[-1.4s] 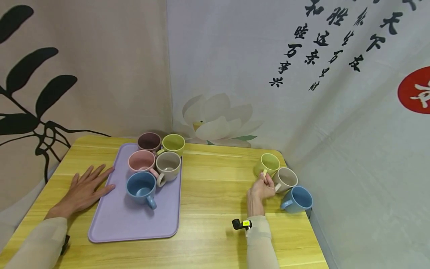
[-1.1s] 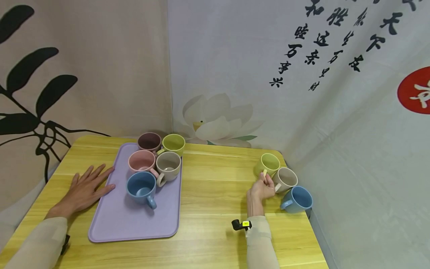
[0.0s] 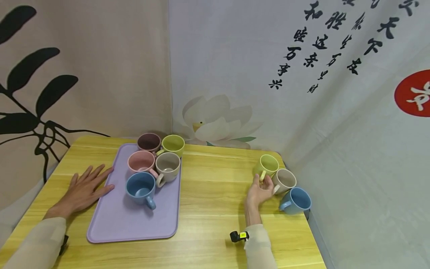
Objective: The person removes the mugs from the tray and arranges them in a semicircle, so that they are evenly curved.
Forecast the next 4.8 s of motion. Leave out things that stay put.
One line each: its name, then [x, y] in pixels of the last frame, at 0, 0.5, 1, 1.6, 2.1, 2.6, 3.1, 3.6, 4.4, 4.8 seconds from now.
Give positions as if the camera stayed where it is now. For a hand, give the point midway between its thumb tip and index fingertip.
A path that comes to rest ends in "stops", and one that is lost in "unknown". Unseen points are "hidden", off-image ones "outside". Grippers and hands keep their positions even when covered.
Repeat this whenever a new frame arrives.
right hand: [258, 175] [257, 173] [227, 171] [193, 178] [176, 184] [164, 189] [156, 188] [154, 187] [163, 186] [163, 187]

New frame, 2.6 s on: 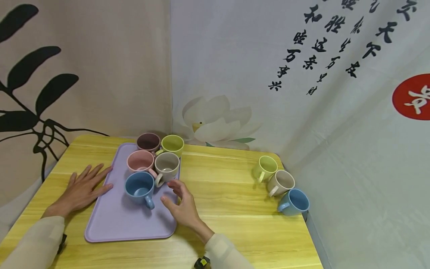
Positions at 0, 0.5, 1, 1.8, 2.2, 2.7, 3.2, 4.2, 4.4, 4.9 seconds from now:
light gray mug: [167, 166] [167, 166] [167, 166] [166, 168] [165, 168] [167, 170] [174, 168] [210, 165] [215, 164] [227, 162]
right hand: [162, 189] [155, 188] [153, 187] [161, 186] [162, 187] [164, 190] [172, 189] [205, 183] [211, 181] [221, 178]

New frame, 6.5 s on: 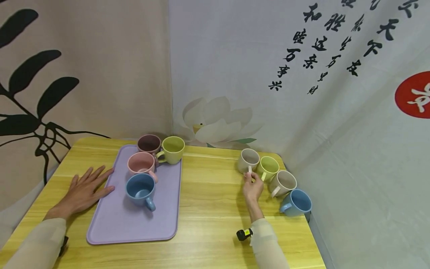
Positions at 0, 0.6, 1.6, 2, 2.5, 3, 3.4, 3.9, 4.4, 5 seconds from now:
right hand: [244, 173] [246, 171] [245, 168] [222, 171] [184, 184] [158, 199] [149, 204] [144, 208] [146, 207] [148, 208]

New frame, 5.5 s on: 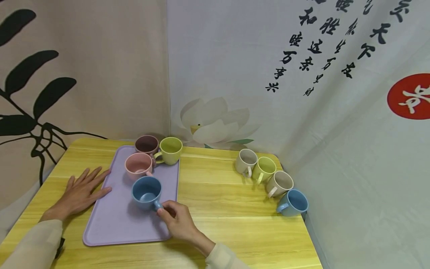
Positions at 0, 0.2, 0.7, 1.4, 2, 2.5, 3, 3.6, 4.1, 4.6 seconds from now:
blue mug: [146, 193] [151, 193] [165, 188] [186, 175] [199, 167] [211, 164] [222, 162] [227, 160] stops
right hand: [154, 210] [158, 210] [171, 207] [189, 194] [200, 185] [210, 180] [219, 176] [224, 173] stops

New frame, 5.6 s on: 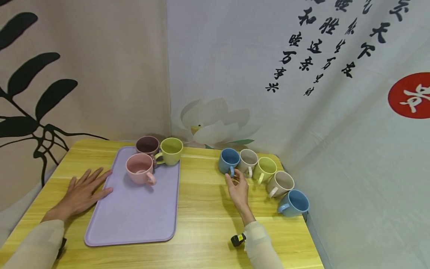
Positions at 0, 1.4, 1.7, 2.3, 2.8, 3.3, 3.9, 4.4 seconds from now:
pink mug: [140, 168] [140, 168] [140, 168] [140, 168] [140, 168] [140, 168] [141, 170] [146, 176]
right hand: [225, 172] [204, 172] [187, 175] [162, 182] [150, 184] [146, 183] [145, 185] [151, 191]

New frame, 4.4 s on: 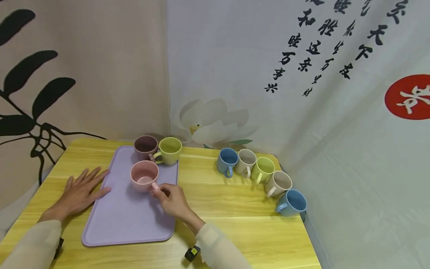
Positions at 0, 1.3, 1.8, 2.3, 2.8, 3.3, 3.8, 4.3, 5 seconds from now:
pink mug: [144, 176] [190, 170] [203, 169] [208, 170] [210, 170] [212, 169] stops
right hand: [149, 191] [196, 184] [207, 182] [212, 183] [215, 183] [217, 181] [221, 178] stops

